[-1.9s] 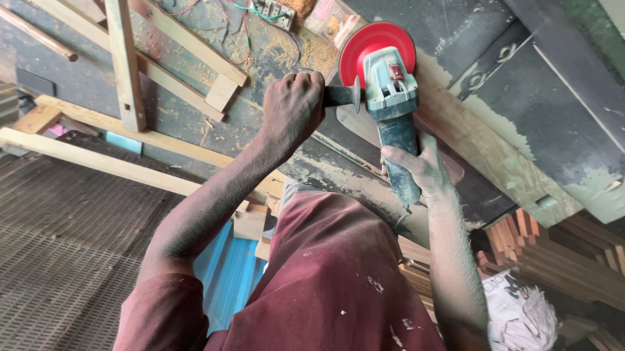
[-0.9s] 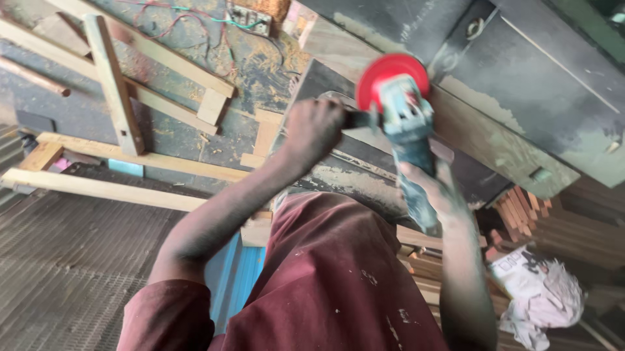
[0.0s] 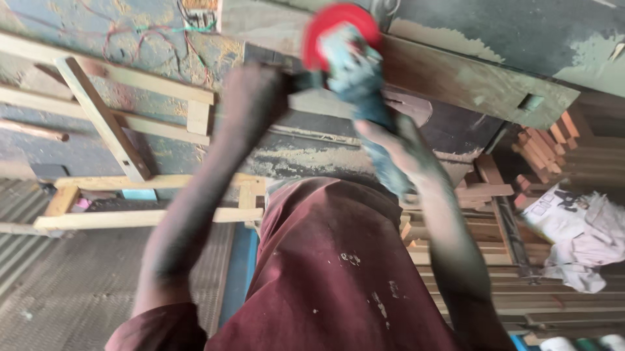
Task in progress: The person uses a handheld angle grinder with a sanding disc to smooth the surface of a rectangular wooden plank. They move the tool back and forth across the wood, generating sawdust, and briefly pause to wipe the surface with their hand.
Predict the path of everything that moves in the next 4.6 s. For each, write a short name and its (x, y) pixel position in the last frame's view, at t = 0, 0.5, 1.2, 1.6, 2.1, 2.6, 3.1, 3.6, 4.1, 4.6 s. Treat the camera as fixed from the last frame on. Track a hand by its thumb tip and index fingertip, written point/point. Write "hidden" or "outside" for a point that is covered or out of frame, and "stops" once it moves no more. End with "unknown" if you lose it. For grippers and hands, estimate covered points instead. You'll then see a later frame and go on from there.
angle grinder with red sanding disc: (358, 83) (465, 124) (244, 69) (410, 110) (440, 118) (280, 70) (518, 137) (364, 111) (275, 80) (410, 135)
left hand: (283, 81)/(279, 89) (393, 123)/(395, 113) (187, 77)/(181, 90) (332, 107)/(333, 107) (363, 108)/(365, 106) (207, 71)/(199, 76) (438, 108)/(438, 110) (289, 108)/(287, 112) (205, 79)/(203, 88) (344, 119)/(338, 123)
right hand: (363, 128)/(363, 130) (458, 161)/(451, 156) (245, 118)/(264, 114) (403, 155)/(402, 148) (431, 157)/(426, 152) (287, 117)/(296, 121) (505, 173)/(492, 167) (366, 156)/(365, 150) (271, 132)/(284, 124) (407, 174)/(405, 171)

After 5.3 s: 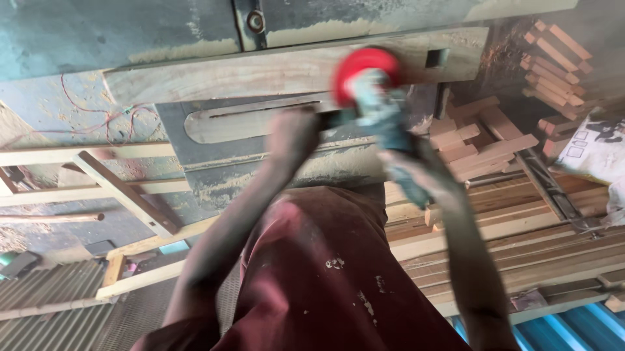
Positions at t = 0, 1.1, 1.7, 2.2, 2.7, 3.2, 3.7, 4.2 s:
angle grinder with red sanding disc: (381, 114) (338, 114) (331, 117) (426, 120) (463, 118) (444, 110) (482, 101) (419, 89)
left hand: (311, 122)/(309, 126) (271, 127)/(267, 133) (269, 129)/(262, 134) (352, 120)/(349, 125) (393, 116)/(384, 122) (378, 107)/(370, 113) (404, 97)/(404, 101) (351, 100)/(348, 101)
right hand: (383, 158)/(384, 157) (350, 157)/(348, 143) (345, 158)/(346, 150) (433, 159)/(428, 152) (471, 160)/(467, 155) (457, 156)/(449, 144) (487, 141)/(479, 137) (438, 133)/(430, 131)

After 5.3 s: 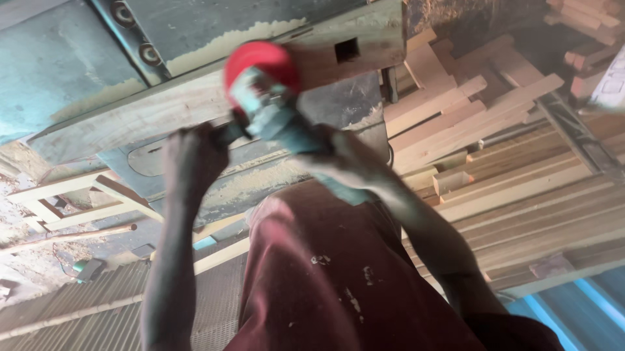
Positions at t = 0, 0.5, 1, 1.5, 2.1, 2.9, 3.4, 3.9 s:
angle grinder with red sanding disc: (273, 119) (410, 98) (420, 94) (415, 111) (301, 119) (395, 95) (238, 143) (339, 128)
left hand: (224, 132)/(221, 139) (322, 94)/(318, 104) (342, 84)/(335, 91) (337, 105)/(333, 109) (244, 131)/(236, 140) (314, 102)/(314, 106) (196, 162)/(194, 165) (272, 140)/(273, 144)
right hand: (306, 161)/(310, 154) (412, 144)/(408, 139) (421, 137)/(415, 138) (413, 146)/(408, 146) (317, 167)/(321, 153) (404, 132)/(399, 130) (256, 190)/(263, 175) (346, 174)/(349, 162)

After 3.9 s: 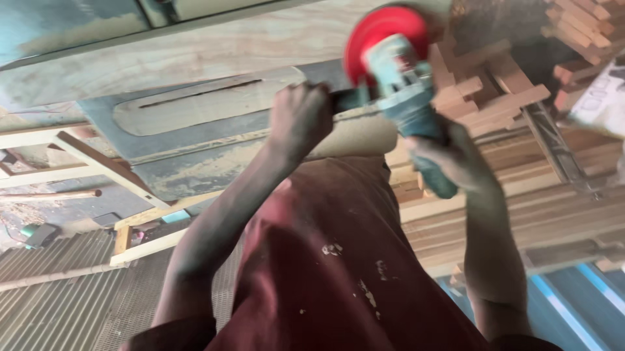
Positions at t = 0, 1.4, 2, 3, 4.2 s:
angle grinder with red sanding disc: (404, 98) (548, 70) (495, 66) (295, 95) (491, 91)
left hand: (322, 101)/(321, 106) (451, 53)/(441, 56) (406, 53)/(403, 48) (239, 106)/(236, 118) (406, 84)/(404, 82)
right hand: (409, 145)/(408, 135) (536, 114)/(521, 106) (489, 112)/(475, 110) (329, 138)/(335, 126) (483, 131)/(472, 131)

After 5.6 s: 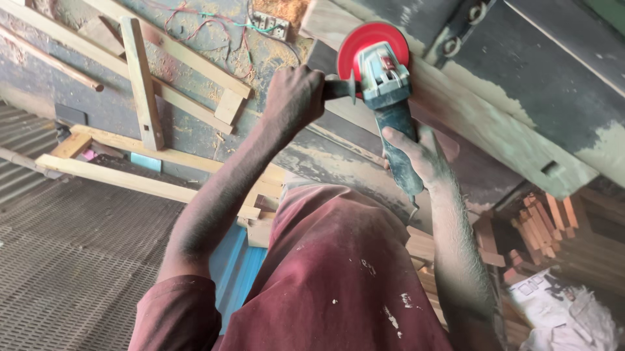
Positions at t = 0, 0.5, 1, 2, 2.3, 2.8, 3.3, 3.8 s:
angle grinder with red sanding disc: (386, 94) (398, 95) (556, 209) (533, 212) (486, 169) (345, 70) (518, 186) (504, 192)
left hand: (317, 85)/(310, 92) (329, 90)/(321, 90) (489, 175)/(491, 173) (467, 176)/(471, 176) (416, 146)/(421, 146) (277, 67)/(274, 69) (442, 151)/(446, 151) (436, 167)/(429, 166)
right hand: (389, 133)/(387, 132) (404, 137)/(401, 136) (540, 235)/(527, 226) (518, 236)/(506, 228) (473, 203)/(466, 193) (344, 120)/(349, 114) (512, 223)/(499, 213) (523, 241)/(509, 224)

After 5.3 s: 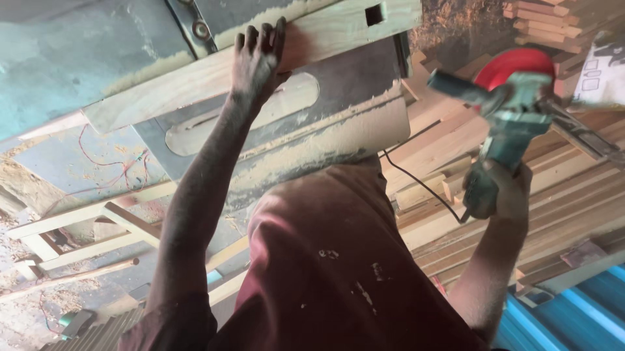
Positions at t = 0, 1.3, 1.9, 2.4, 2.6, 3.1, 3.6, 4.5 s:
angle grinder with red sanding disc: (518, 119) (430, 82) (131, 159) (120, 159) (120, 162) (108, 164) (112, 149) (242, 124)
wooden plank with a square hole: (259, 60) (216, 61) (95, 170) stops
left hand: (290, 77)/(277, 18) (243, 74)/(207, 20) (120, 192)/(106, 193) (117, 190)/(117, 199) (113, 190)/(119, 201) (104, 194)/(108, 203) (111, 175)/(112, 190) (211, 152)/(212, 151)
right hand: (485, 163)/(484, 151) (408, 143)/(421, 121) (153, 201)/(166, 180) (125, 200)/(146, 179) (119, 203)/(144, 183) (115, 205)/(142, 183) (115, 195)/(146, 178) (253, 161)/(264, 151)

